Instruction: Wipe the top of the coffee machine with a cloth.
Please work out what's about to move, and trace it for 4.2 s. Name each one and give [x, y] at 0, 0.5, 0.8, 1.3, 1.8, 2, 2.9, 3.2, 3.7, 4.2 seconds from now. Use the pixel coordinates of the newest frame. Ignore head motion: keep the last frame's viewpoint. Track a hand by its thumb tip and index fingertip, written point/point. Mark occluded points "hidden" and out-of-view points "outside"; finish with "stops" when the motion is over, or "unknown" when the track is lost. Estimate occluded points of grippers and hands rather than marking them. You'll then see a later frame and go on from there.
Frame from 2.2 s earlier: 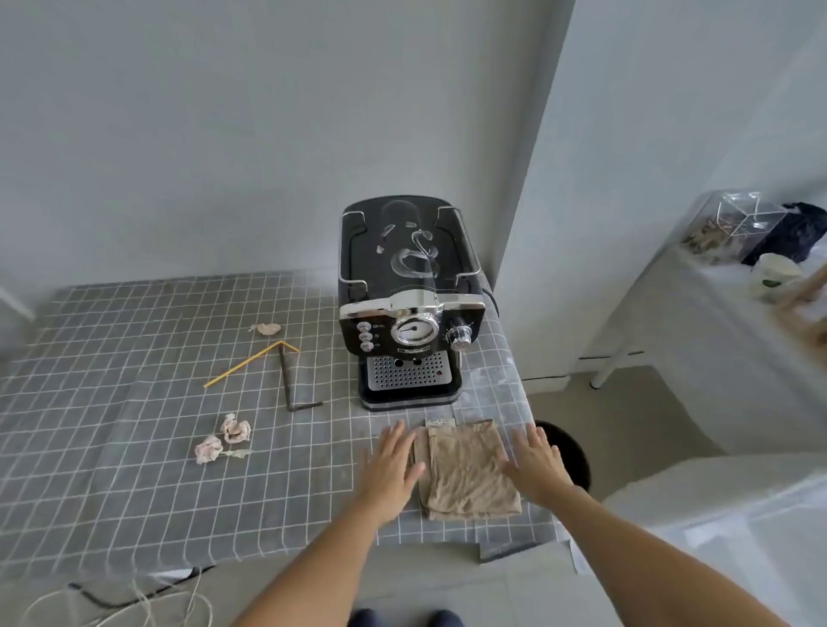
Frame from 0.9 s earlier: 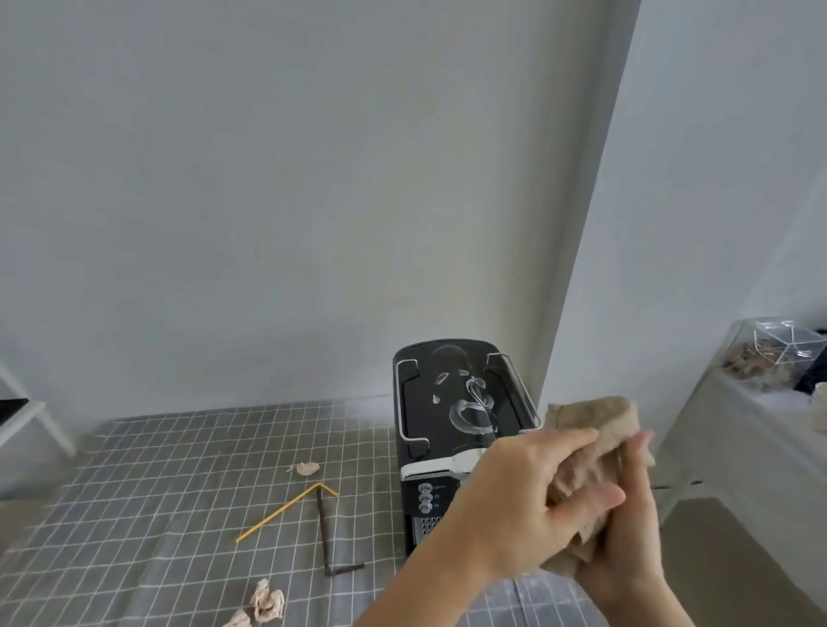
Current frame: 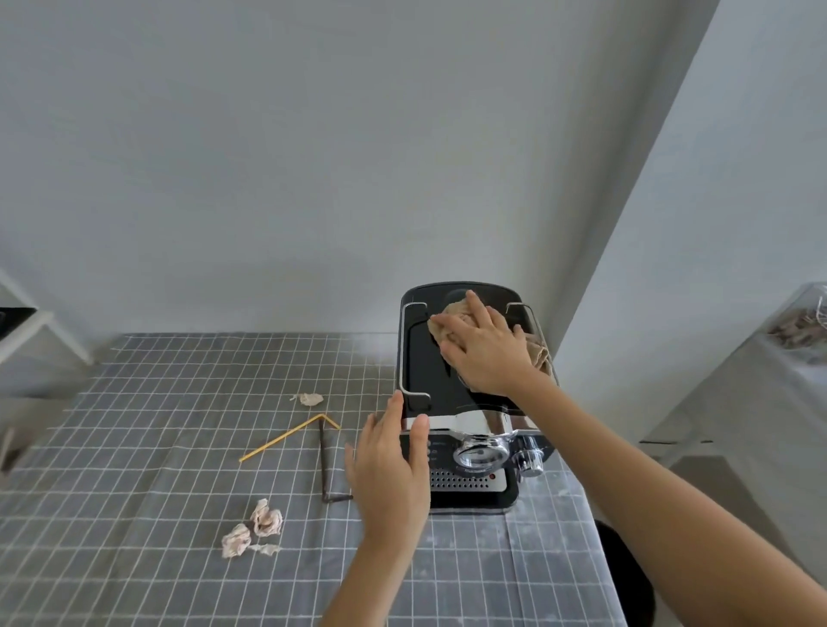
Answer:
beige cloth: [481, 336] [490, 335] [473, 339] [473, 333] [503, 337] [519, 322] [457, 370] [442, 337] [455, 327] [489, 342]
right hand: [444, 338]/[433, 316] [449, 324]/[467, 287] [440, 343]/[443, 297] [442, 337]/[448, 293] [478, 296]/[471, 323] [524, 271]/[500, 300] [447, 368]/[426, 338] [435, 346]/[433, 311] [456, 312]/[467, 270] [449, 360]/[486, 314]

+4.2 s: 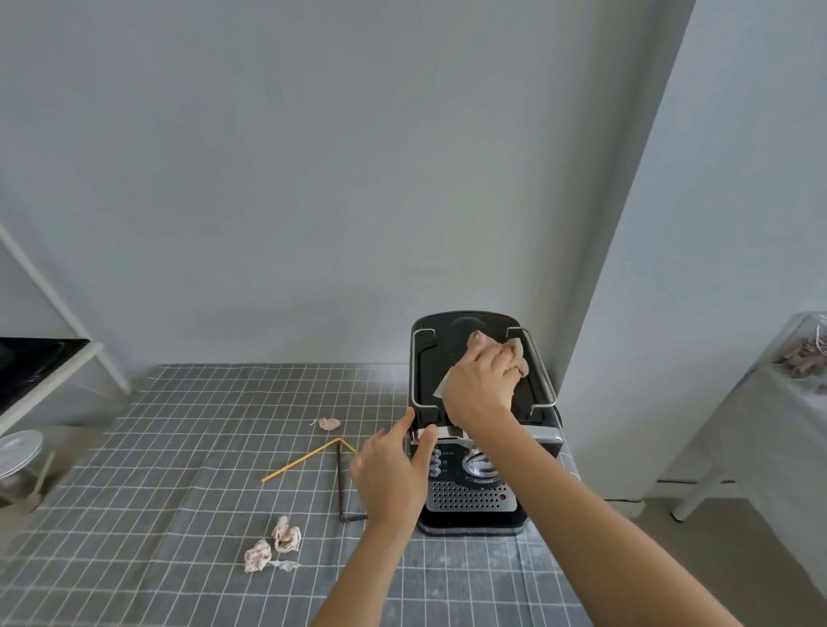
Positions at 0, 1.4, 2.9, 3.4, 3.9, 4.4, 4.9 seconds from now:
beige cloth: [491, 362] [500, 388] [474, 354] [474, 340] [502, 378] [510, 423] [546, 557]
right hand: [455, 378]/[488, 337] [467, 418]/[505, 368] [468, 366]/[462, 337] [467, 355]/[460, 331] [481, 411]/[496, 378] [514, 447]/[504, 418] [551, 569]/[541, 559]

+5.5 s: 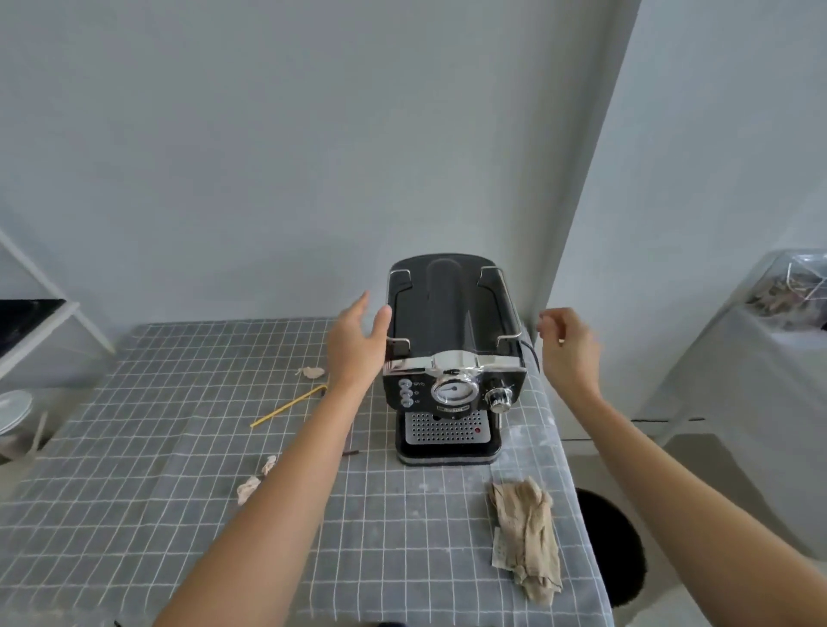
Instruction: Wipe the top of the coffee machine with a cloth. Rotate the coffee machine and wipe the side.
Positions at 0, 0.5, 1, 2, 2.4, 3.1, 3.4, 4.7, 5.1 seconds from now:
beige cloth: [526, 537] [526, 537] [526, 537] [526, 537] [526, 526] [534, 462] [496, 415] [488, 400] [486, 482]
black coffee machine: [452, 356] [449, 356] [439, 335] [447, 349] [460, 338] stops
left hand: [388, 309]/[370, 296] [386, 302]/[388, 301] [395, 264]/[412, 268] [439, 256]/[443, 253] [505, 329]/[526, 304] [504, 331]/[526, 318] stops
right hand: [550, 319]/[538, 321] [512, 297]/[508, 310] [497, 304]/[490, 319] [449, 352]/[440, 355] [503, 490]/[504, 472] [560, 443]/[558, 432] [544, 392]/[531, 374] [509, 406]/[510, 380] [552, 468]/[553, 459]

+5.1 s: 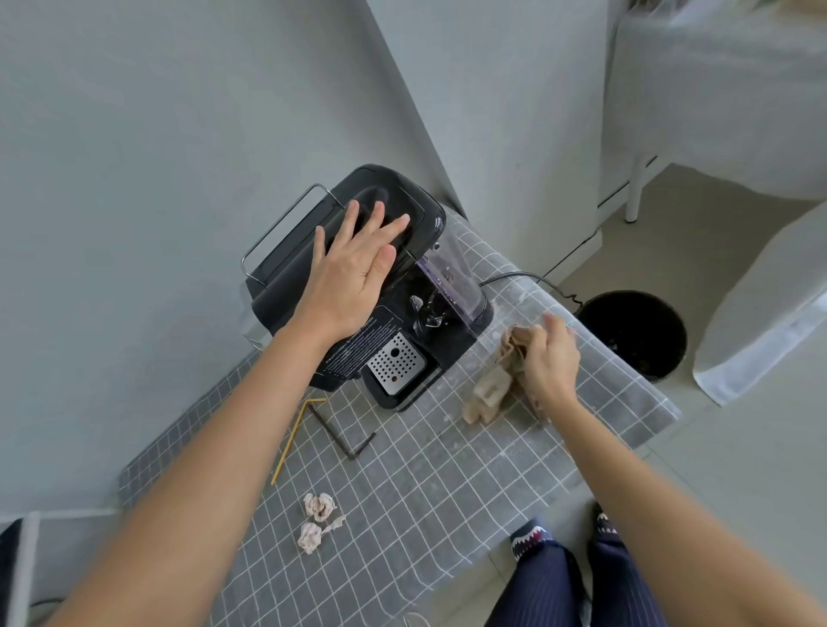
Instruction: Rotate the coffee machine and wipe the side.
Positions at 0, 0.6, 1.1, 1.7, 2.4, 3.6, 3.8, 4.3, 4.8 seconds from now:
beige cloth: [501, 375] [495, 359] [426, 284] [428, 277] [451, 307] [458, 257] [458, 283] [461, 314] [445, 314]
right hand: [541, 328]/[539, 317] [499, 343]/[527, 309] [452, 265]/[482, 256] [433, 249]/[473, 234] [462, 283]/[474, 262] [453, 238]/[481, 213] [479, 236]/[467, 221] [461, 306]/[482, 289] [441, 297]/[467, 283]

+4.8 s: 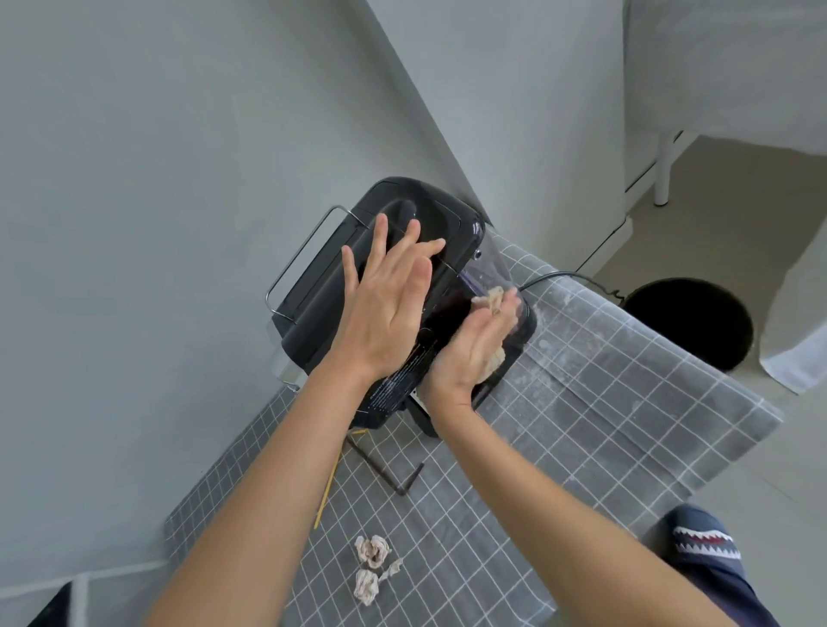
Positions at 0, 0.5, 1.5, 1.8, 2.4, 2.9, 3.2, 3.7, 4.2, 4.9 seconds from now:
beige cloth: [488, 330] [500, 271] [452, 340] [464, 321] [511, 393] [559, 381] stops
black coffee machine: [398, 304] [398, 304] [398, 304] [398, 304] [398, 304] [398, 304] [417, 316] [427, 315] [388, 301] [403, 306]
left hand: [423, 256]/[446, 241] [422, 256]/[445, 238] [411, 252]/[443, 241] [407, 248]/[444, 237] [424, 262]/[429, 232] [363, 285]/[369, 267] [293, 261]/[304, 246] [294, 257]/[306, 262] [258, 309]/[260, 311] [277, 324]/[279, 327]
right hand: [487, 312]/[513, 293] [504, 259]/[524, 232] [421, 354]/[436, 309] [441, 332]/[452, 280] [514, 385]/[486, 360] [492, 345]/[478, 332] [393, 285]/[398, 316] [410, 280]/[401, 306] [357, 182]/[360, 193] [363, 188]/[377, 207]

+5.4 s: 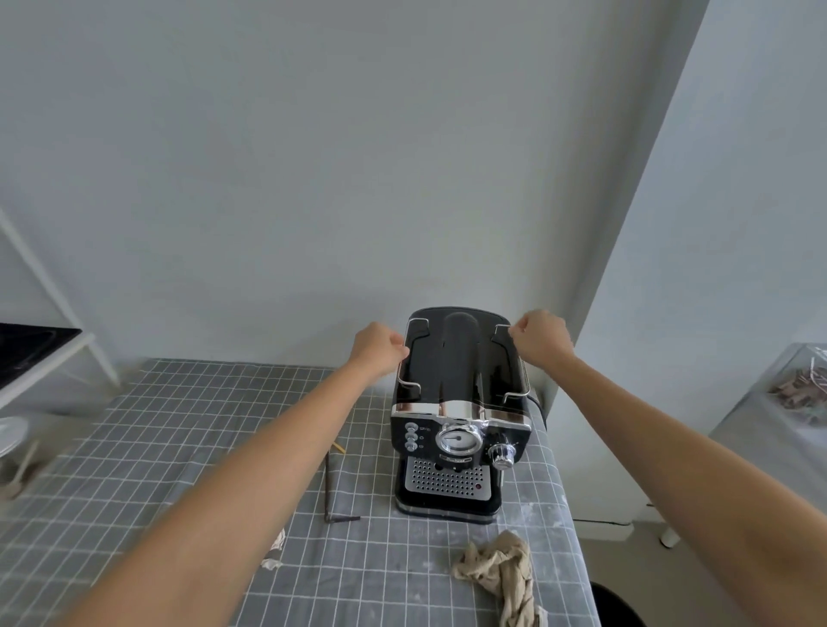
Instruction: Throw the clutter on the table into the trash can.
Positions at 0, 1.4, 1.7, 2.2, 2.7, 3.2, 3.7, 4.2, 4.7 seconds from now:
yellow bent straw: [337, 447] [337, 447] [332, 457] [310, 431] [354, 411] [364, 472] [578, 533] [606, 588] outside
dark brown bent straw: [327, 494] [327, 494] [325, 481] [341, 521] [364, 505] [392, 543] outside outside hidden
crumpled paper wad: hidden [226, 494] [270, 454] [277, 450] hidden hidden hidden [645, 601] [630, 611]
crumpled paper wad: [278, 539] [281, 528] [321, 469] [342, 466] [363, 462] [455, 510] [556, 562] [668, 619] outside
small crumpled paper scrap: [317, 425] [317, 425] [317, 425] [317, 425] [325, 428] [336, 491] [484, 533] [627, 574] [635, 614]
left hand: [399, 350]/[403, 349] [226, 497]/[226, 485] [283, 467]/[286, 450] [266, 452]/[275, 445] [323, 433]/[323, 421] [344, 507]/[342, 514] [598, 579]/[590, 585] [660, 604]/[648, 620] [643, 558]/[631, 564]
right hand: [518, 330]/[520, 346] [277, 541]/[273, 531] [328, 476]/[318, 475] [334, 477]/[338, 484] [353, 453]/[354, 461] [380, 519]/[377, 509] [620, 612]/[625, 600] [672, 611]/[659, 613] [682, 617]/[674, 625]

